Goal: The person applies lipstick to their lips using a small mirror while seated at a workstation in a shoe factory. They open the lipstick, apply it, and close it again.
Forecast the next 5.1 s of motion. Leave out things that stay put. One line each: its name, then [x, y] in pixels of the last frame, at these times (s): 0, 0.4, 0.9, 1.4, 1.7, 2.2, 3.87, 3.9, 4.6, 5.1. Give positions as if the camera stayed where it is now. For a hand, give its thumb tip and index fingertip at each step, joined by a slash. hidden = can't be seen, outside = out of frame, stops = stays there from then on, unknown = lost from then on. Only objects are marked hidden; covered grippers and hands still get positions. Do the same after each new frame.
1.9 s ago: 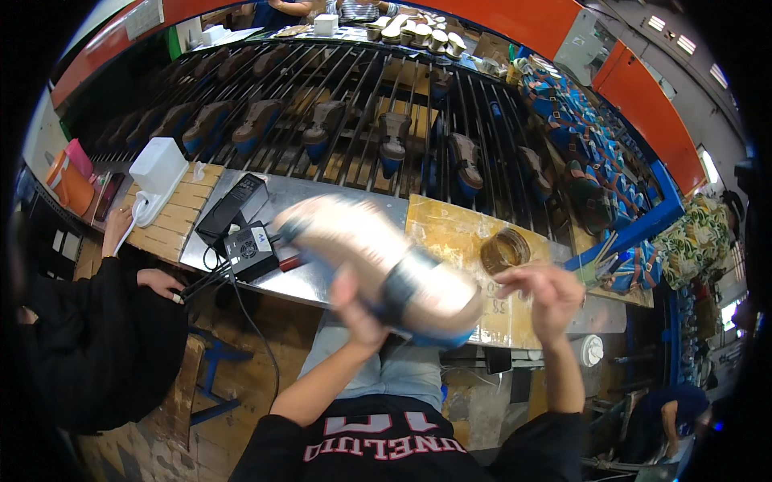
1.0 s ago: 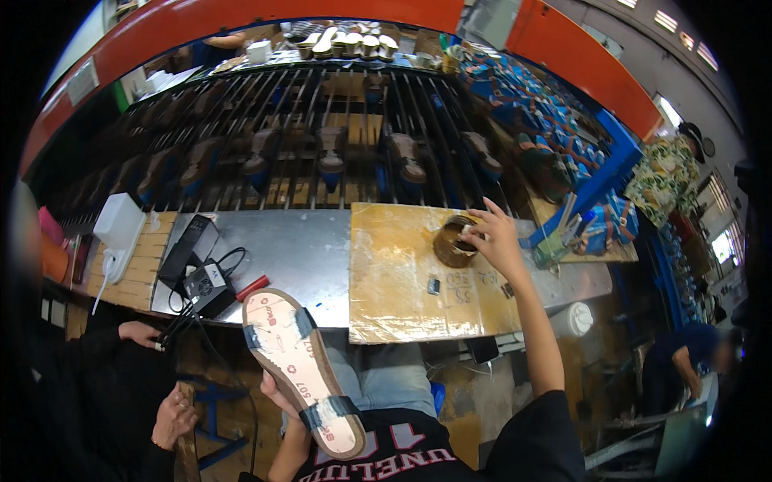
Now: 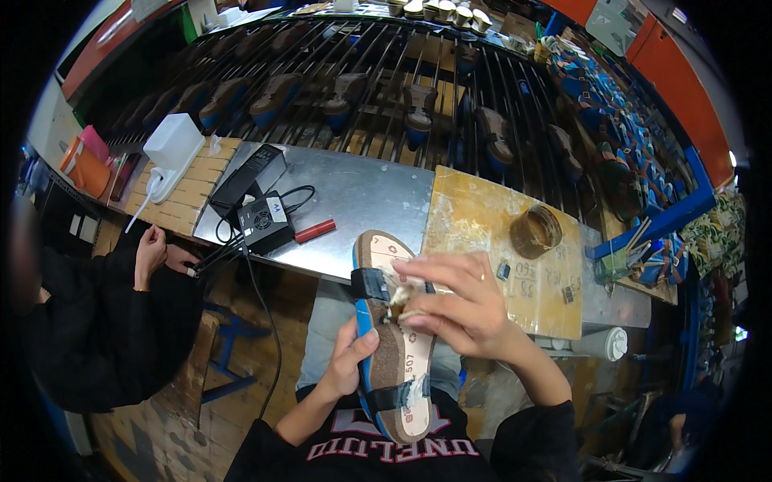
cork sandal on blue last: [393, 337] [378, 337] [400, 351] [378, 350] [379, 343] [363, 320] [376, 299] [405, 296] [540, 142] [516, 75]
cork sandal on blue last: [564, 154] [564, 154] [564, 154] [564, 154] [564, 154] [564, 154] [564, 154] [564, 154] [564, 154] [560, 138]
small glue brush: [398, 302] [418, 323] [395, 279] [422, 303] [422, 246] [430, 310] [497, 256] stops
left hand: [370, 334]/[393, 310] [358, 351]/[387, 320] [385, 388]/[394, 338] [351, 365]/[390, 322] [340, 356]/[384, 310] [327, 318]/[361, 282] [347, 400]/[335, 297] [407, 402]/[378, 292] [430, 299]/[427, 287] [423, 314]/[419, 302]
right hand: [412, 323]/[415, 309] [427, 347]/[438, 336] [409, 303]/[418, 289] [435, 309]/[441, 302] [436, 269]/[448, 260] [431, 327]/[434, 317] [496, 341]/[484, 286] [504, 352]/[481, 292] [532, 167]/[546, 165] [558, 133]/[561, 121]

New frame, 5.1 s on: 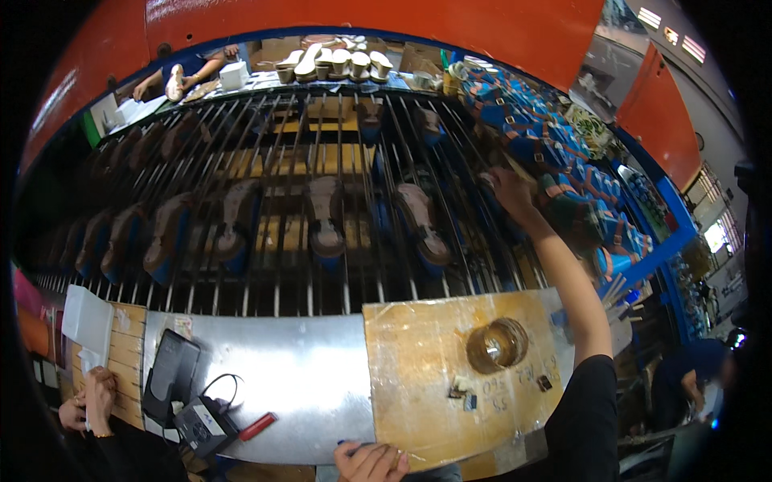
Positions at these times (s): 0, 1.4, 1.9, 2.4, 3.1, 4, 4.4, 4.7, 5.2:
cork sandal on blue last: [495, 187] [387, 414] outside outside outside outside outside outside outside
small glue brush: [457, 390] hidden [456, 389] [510, 333] outside outside outside outside outside
left hand: [397, 455]/[388, 446] [347, 465]/[343, 428] outside/[298, 471] outside/[305, 455] outside/[328, 453] outside/[322, 452] outside outside/[381, 473] outside
right hand: [491, 182]/[492, 166] [449, 452]/[462, 400] [457, 381]/[464, 369] [517, 324]/[520, 317] outside outside outside outside outside

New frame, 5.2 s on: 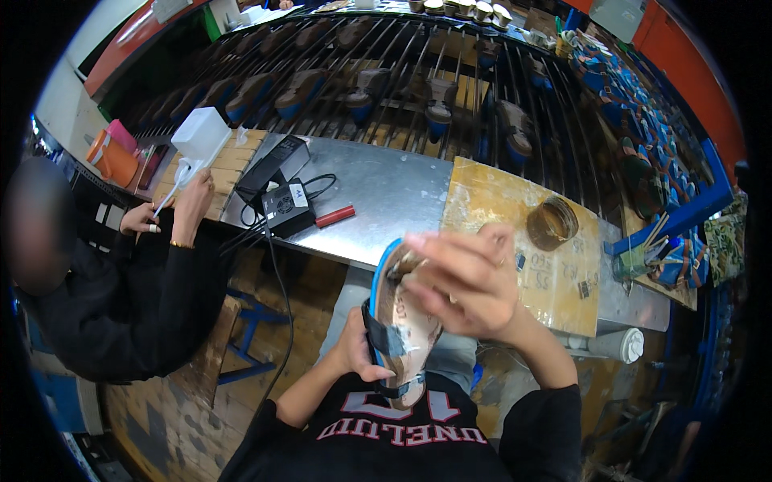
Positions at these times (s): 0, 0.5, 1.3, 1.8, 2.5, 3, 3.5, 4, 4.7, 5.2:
cork sandal on blue last: [402, 323] [379, 325] [438, 265] [588, 142] [569, 152] stops
small glue brush: [404, 266] [429, 275] [481, 245] [481, 245] [481, 245] [481, 245] [481, 245] [481, 245] hidden hidden
red lipstick tube: [327, 219] [327, 219] [327, 219] [327, 219] [335, 223] [420, 290] [498, 362] [551, 312] [613, 138] [543, 80]
red lipstick cap with applicator: [346, 212] [346, 212] [346, 212] [346, 212] [348, 213] [446, 287] [519, 363] [569, 316] [650, 152] [642, 135]
left hand: [389, 373]/[404, 312] [365, 369]/[379, 292] [389, 295]/[374, 254] [398, 304]/[397, 276] [350, 229]/[348, 214] [420, 291]/[423, 273] [489, 365]/[500, 347] [525, 313]/[524, 305] [600, 133]/[584, 156] [527, 46]/[511, 98]
right hand: [417, 284]/[421, 273] [445, 283]/[447, 268] [480, 355]/[486, 264] [588, 147]/[593, 157] [510, 227]/[519, 227] [441, 293]/[447, 273] [501, 375]/[520, 344] [563, 335]/[580, 299] [634, 169]/[639, 149] [644, 158]/[625, 133]

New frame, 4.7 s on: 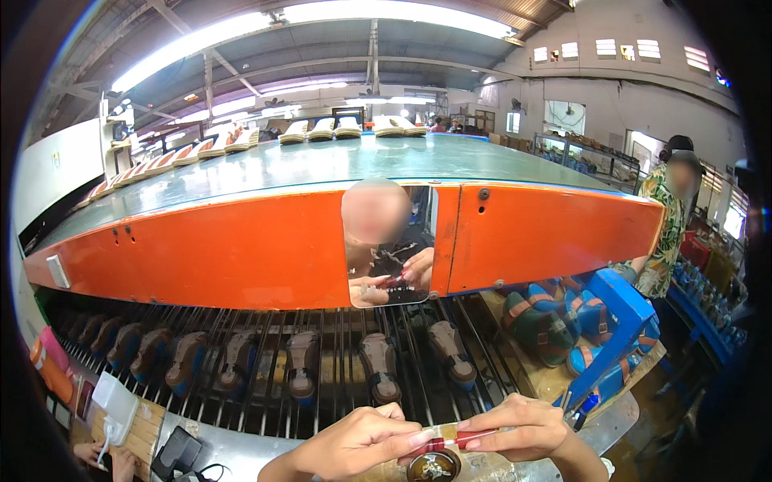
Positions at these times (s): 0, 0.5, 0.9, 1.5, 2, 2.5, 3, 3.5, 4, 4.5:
red lipstick tube: [425, 441] [290, 463] hidden hidden hidden hidden hidden hidden hidden hidden
red lipstick cap with applicator: [478, 437] [448, 444] [457, 473] hidden hidden hidden hidden hidden hidden hidden
left hand: [410, 436]/[407, 452] [254, 447]/[281, 468] outside outside outside outside outside outside outside outside
right hand: [470, 447]/[462, 438] [467, 452]/[435, 436] outside/[431, 473] outside outside outside outside outside outside outside

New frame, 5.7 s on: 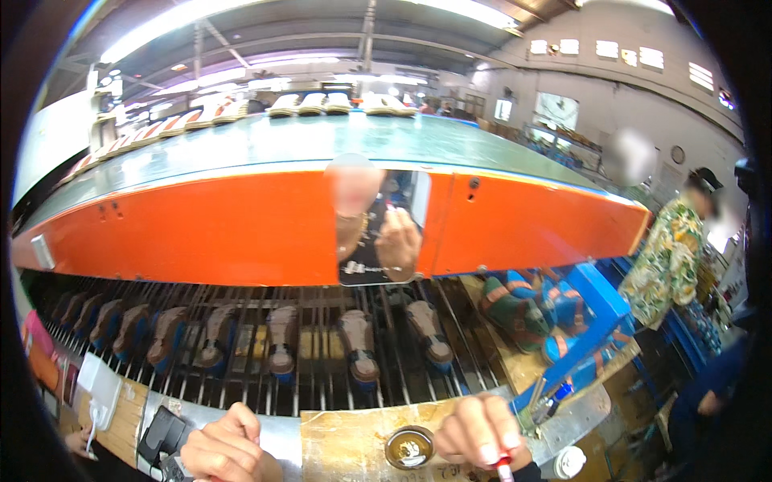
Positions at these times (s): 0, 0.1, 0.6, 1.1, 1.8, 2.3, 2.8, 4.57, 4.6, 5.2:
red lipstick tube: hidden outside hidden hidden [378, 412] [369, 409] [367, 474] [367, 476] [355, 467] [352, 475]
red lipstick cap with applicator: [501, 462] [529, 453] [563, 434] [551, 423] [445, 397] [462, 405] [417, 473] [410, 477] [401, 466] [394, 476]
left hand: [191, 478]/outside [192, 476]/outside outside outside [376, 429]/[380, 401] [376, 426]/[376, 395] outside/[372, 460] [382, 481]/[367, 460] [381, 477]/[365, 455] outside/[371, 466]
right hand: [514, 458]/[512, 446] [543, 438]/[542, 438] [570, 411]/[570, 411] [558, 408]/[553, 407] [426, 411]/[437, 386] [441, 419]/[452, 395] [400, 480]/[403, 444] [415, 465]/[407, 447] [416, 460]/[411, 441] outside/[423, 465]

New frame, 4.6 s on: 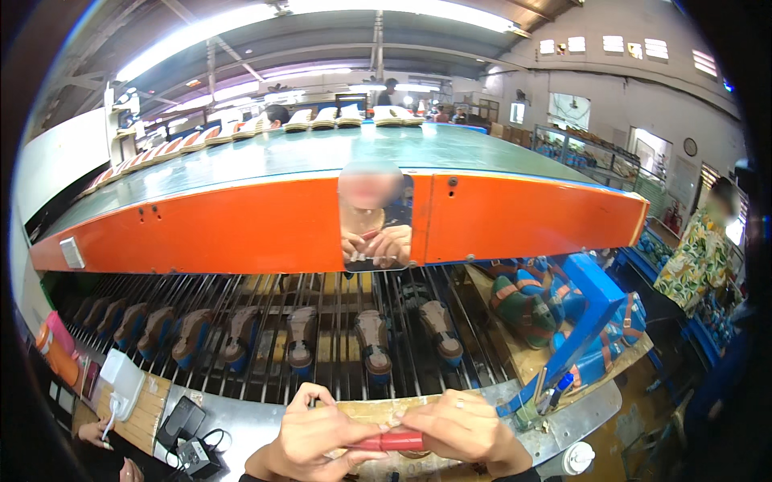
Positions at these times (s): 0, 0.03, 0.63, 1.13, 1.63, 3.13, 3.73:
red lipstick tube: [365, 442] [355, 433] [351, 438] [382, 443] hidden hidden [428, 421]
red lipstick cap with applicator: [403, 442] [395, 431] [389, 441] [411, 445] hidden hidden [444, 420]
left hand: [379, 449]/[367, 427] [378, 444]/[365, 422] [373, 453]/[368, 430] [393, 448]/[389, 428] [392, 438]/[391, 417] [392, 411]/[392, 385] [398, 419]/[413, 403]
right hand: [410, 433]/[400, 410] [410, 428]/[403, 405] [407, 467]/[415, 431] [419, 449]/[423, 427] [419, 436]/[415, 419] [431, 421]/[423, 392] [432, 434]/[452, 412]

